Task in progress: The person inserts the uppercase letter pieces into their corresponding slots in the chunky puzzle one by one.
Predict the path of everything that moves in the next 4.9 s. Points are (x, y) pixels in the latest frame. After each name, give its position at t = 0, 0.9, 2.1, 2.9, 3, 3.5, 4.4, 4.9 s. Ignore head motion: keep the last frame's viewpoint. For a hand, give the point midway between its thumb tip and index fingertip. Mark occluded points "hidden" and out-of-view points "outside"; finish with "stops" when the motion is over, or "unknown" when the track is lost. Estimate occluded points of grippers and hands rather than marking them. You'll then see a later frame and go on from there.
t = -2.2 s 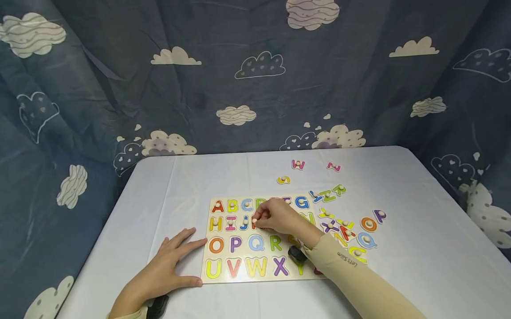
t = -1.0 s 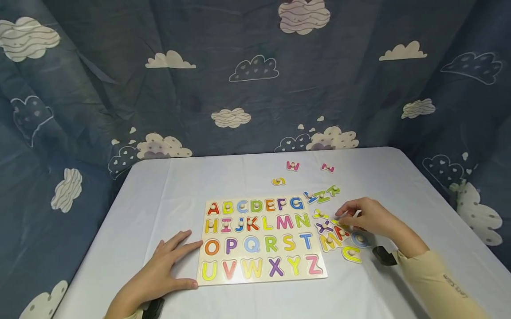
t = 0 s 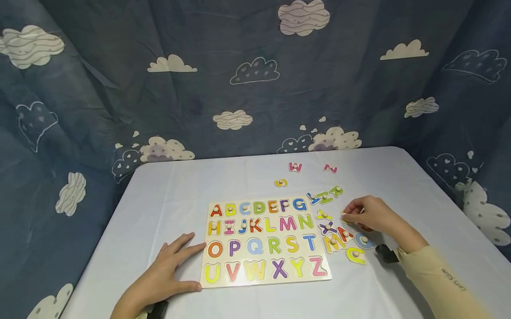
yellow letter L piece: (345, 216) (322, 216) (269, 226) stops
right hand: (350, 218) (327, 215) (277, 225) (275, 225) (275, 225) (276, 223) (303, 168) (306, 170)

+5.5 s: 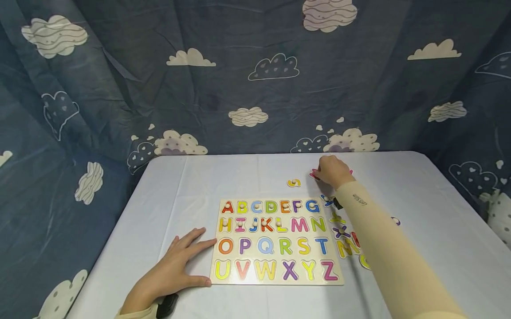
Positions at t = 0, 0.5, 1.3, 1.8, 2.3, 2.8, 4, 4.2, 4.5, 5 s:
pink letter M piece: (315, 174) (315, 176) (318, 180) (321, 192) (310, 212) (300, 224) stops
right hand: (324, 174) (323, 175) (328, 180) (330, 194) (319, 213) (311, 224) (340, 201) (347, 202) stops

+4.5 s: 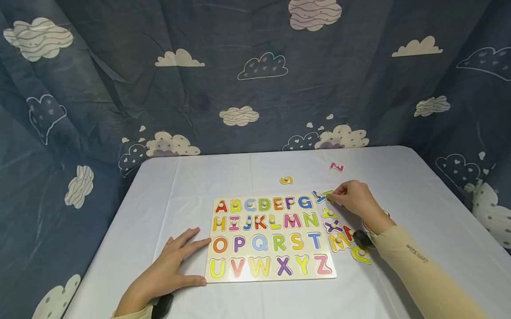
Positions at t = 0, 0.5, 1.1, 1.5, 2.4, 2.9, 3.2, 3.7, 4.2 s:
green letter N piece: (328, 194) (328, 193) (326, 197) (315, 215) (309, 219) stops
right hand: (337, 198) (337, 195) (335, 201) (326, 215) (320, 219) (367, 218) (386, 220) (381, 224) (381, 225)

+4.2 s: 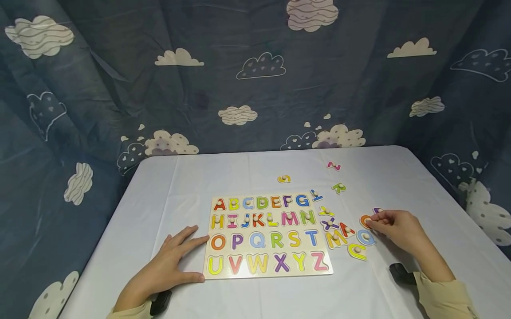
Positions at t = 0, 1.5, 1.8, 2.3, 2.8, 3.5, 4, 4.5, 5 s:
orange letter O piece: (368, 222) (345, 211) (326, 211) (285, 219) (254, 230) (222, 241) (217, 242) stops
right hand: (376, 223) (353, 213) (334, 212) (294, 219) (262, 229) (232, 241) (226, 243) (268, 226) (343, 206)

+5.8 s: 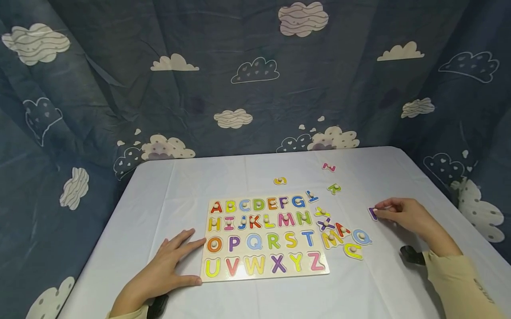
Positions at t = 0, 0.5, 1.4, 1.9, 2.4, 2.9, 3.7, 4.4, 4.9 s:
purple letter P piece: (374, 213) (373, 213) (357, 204) (326, 206) (288, 218) (260, 229) (233, 243) stops
right hand: (381, 210) (381, 210) (364, 204) (333, 206) (297, 217) (269, 227) (243, 241) (244, 242) (280, 232)

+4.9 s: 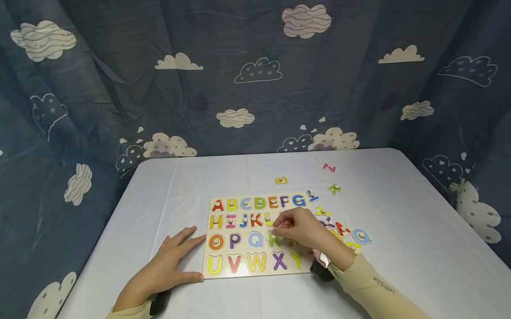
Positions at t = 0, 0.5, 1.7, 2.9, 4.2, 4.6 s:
light blue letter Q piece: (361, 236) hidden (360, 236) (338, 223) (277, 231) (259, 239)
right hand: (281, 230) (327, 228) (367, 236) (344, 224) (286, 231) (270, 238)

